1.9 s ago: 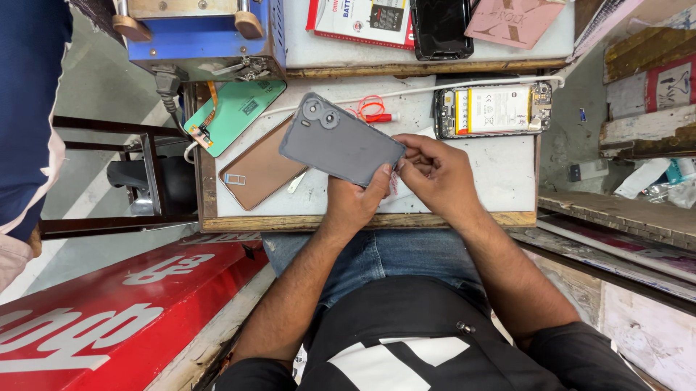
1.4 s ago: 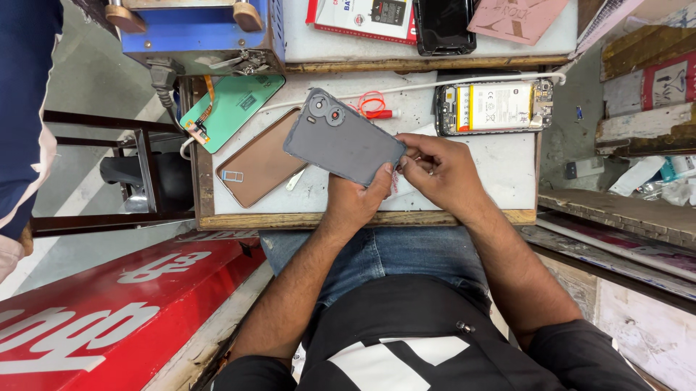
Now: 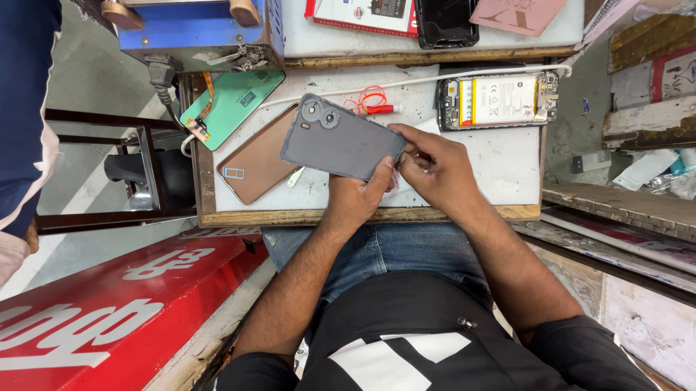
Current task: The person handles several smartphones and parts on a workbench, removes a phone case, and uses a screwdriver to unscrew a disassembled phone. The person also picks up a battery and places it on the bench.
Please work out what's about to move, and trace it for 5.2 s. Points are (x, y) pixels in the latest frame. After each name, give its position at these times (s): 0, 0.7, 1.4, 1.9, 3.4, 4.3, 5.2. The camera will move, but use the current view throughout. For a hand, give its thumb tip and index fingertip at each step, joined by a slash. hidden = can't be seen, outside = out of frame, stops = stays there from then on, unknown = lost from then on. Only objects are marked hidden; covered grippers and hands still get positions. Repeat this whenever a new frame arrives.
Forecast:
gray phone back cover: (343, 139) (362, 185) (337, 137) (368, 140) (382, 151) (380, 151) (388, 149)
left hand: (388, 160)/(390, 159) (392, 163)/(392, 147) (375, 162)/(382, 158) (379, 162)/(372, 138) (385, 173)/(381, 151) (382, 171)/(379, 151) (381, 171)/(376, 143)
right hand: (402, 156)/(394, 126) (398, 164)/(398, 164) (410, 141)/(406, 152) (401, 152)/(398, 140) (414, 125)/(410, 119) (418, 128)/(410, 120) (426, 118)/(420, 101)

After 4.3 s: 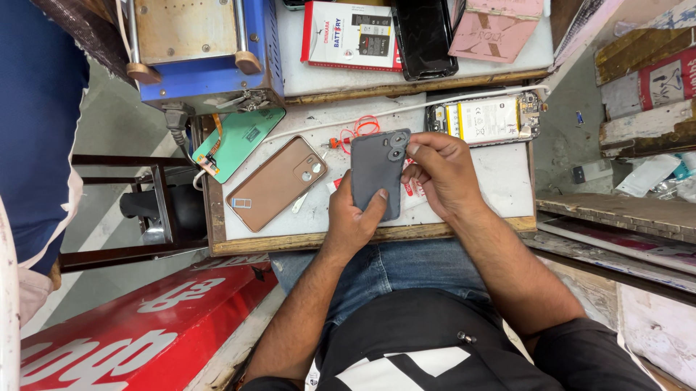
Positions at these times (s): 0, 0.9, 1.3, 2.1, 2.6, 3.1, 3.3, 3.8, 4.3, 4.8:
gray phone back cover: (378, 174) (387, 172) (337, 173) (351, 196) (351, 196) (349, 185) (352, 172) (368, 163) (377, 163) (378, 167)
left hand: (382, 193)/(378, 174) (381, 193)/(375, 167) (369, 189)/(368, 176) (385, 185)/(388, 179) (385, 186)/(391, 185) (388, 198)/(389, 189) (391, 199)/(390, 187) (390, 200)/(389, 196) stops
right hand: (413, 150)/(405, 143) (420, 141)/(414, 126) (391, 175)/(395, 159) (398, 170)/(397, 160) (400, 166)/(400, 161) (399, 166)/(397, 149) (397, 164)/(397, 156) (428, 156)/(428, 156) (413, 175)/(414, 172) (417, 182)/(416, 183)

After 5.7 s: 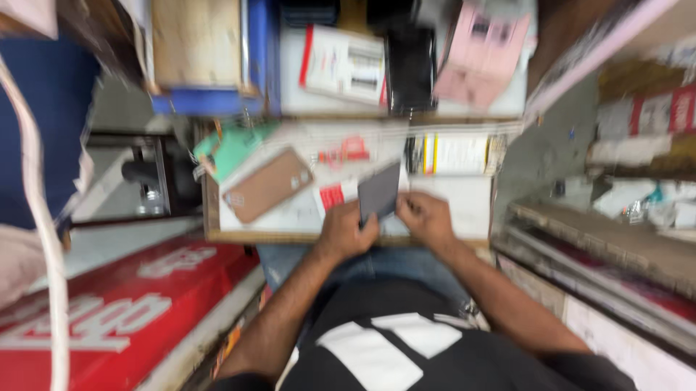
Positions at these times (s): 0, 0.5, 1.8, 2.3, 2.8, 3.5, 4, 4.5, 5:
gray phone back cover: (378, 193) (363, 163) (366, 164) (371, 168) (375, 175) (378, 178) (375, 179) (373, 175) (372, 171)
left hand: (374, 217)/(375, 210) (368, 200)/(369, 192) (367, 201)/(374, 196) (370, 204)/(373, 197) stops
right hand: (397, 202)/(396, 197) (399, 183)/(397, 182) (396, 189)/(391, 181) (398, 163)/(395, 152) (400, 170)/(397, 163) (401, 173)/(394, 161) (398, 175)/(386, 157) stops

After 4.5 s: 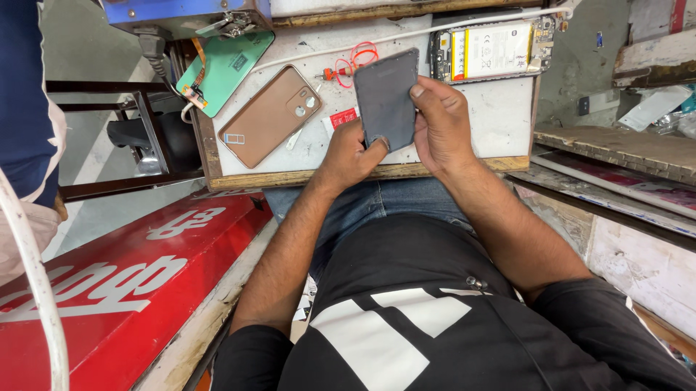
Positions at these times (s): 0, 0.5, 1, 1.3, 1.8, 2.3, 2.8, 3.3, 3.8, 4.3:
gray phone back cover: (386, 101) (385, 96) (394, 93) (391, 92) (390, 91) (375, 91) stops
right hand: (415, 94)/(403, 79) (414, 96)/(402, 77) (418, 81)/(421, 71) (418, 83)/(422, 76) (430, 81)/(429, 75) (433, 122)/(428, 106) (434, 110)/(437, 111) (417, 132)/(416, 120) (423, 122)/(432, 118) (410, 111)/(412, 102)

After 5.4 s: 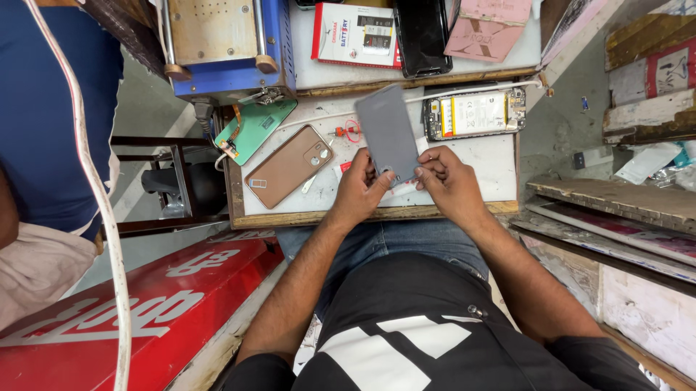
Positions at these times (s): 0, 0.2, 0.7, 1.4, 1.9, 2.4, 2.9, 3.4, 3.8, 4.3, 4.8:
gray phone back cover: (387, 135) (405, 133) (416, 144) (415, 147) (405, 162) (411, 163) (410, 173) (402, 173) (325, 159) (280, 166) (286, 163)
left hand: (390, 174)/(386, 155) (388, 165)/(387, 151) (385, 174)/(385, 150) (376, 190)/(375, 176) (376, 180)/(376, 183) (375, 189)/(376, 192) (375, 193)/(379, 196) (372, 194)/(374, 196) (314, 183)/(316, 176) (249, 171)/(242, 158) (270, 175)/(263, 164)
right hand: (419, 172)/(421, 163) (416, 175)/(420, 167) (437, 163)/(414, 139) (420, 162)/(397, 156) (409, 176)/(390, 169) (395, 193)/(389, 176) (391, 200)/(388, 188) (387, 199)/(388, 185) (453, 147)/(467, 129) (691, 43)/outside (657, 37)/(664, 15)

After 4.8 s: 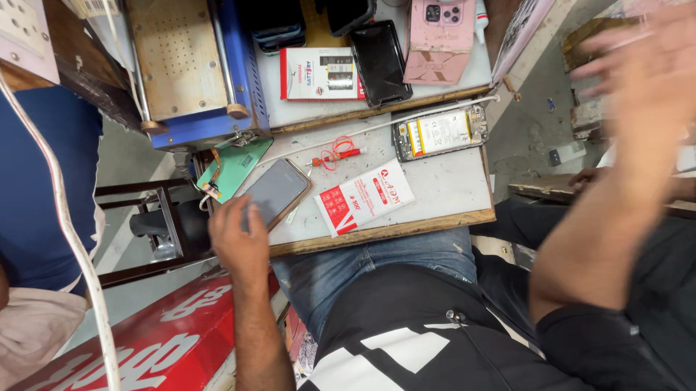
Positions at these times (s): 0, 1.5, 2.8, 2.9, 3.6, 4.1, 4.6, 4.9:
disassembled phone frame: (440, 131) (475, 148) (434, 150) (432, 149) (422, 137) (424, 135) (418, 147) (426, 163)
white and yellow phone battery: (445, 130) (408, 121) (403, 132) stops
left hand: (256, 209)/(248, 199) (398, 151)/(380, 133) (398, 143)/(445, 157) (396, 143)/(444, 156) (390, 141)/(438, 149) (404, 160)/(422, 134) (396, 163)/(423, 143) (400, 178)/(431, 161)
right hand: (588, 51)/(590, 33) (520, 152)/(535, 129) (481, 158)/(485, 136) (470, 169)/(476, 146) (408, 203)/(406, 194) (405, 208)/(410, 200) (423, 191)/(426, 188) (450, 150)/(454, 134)

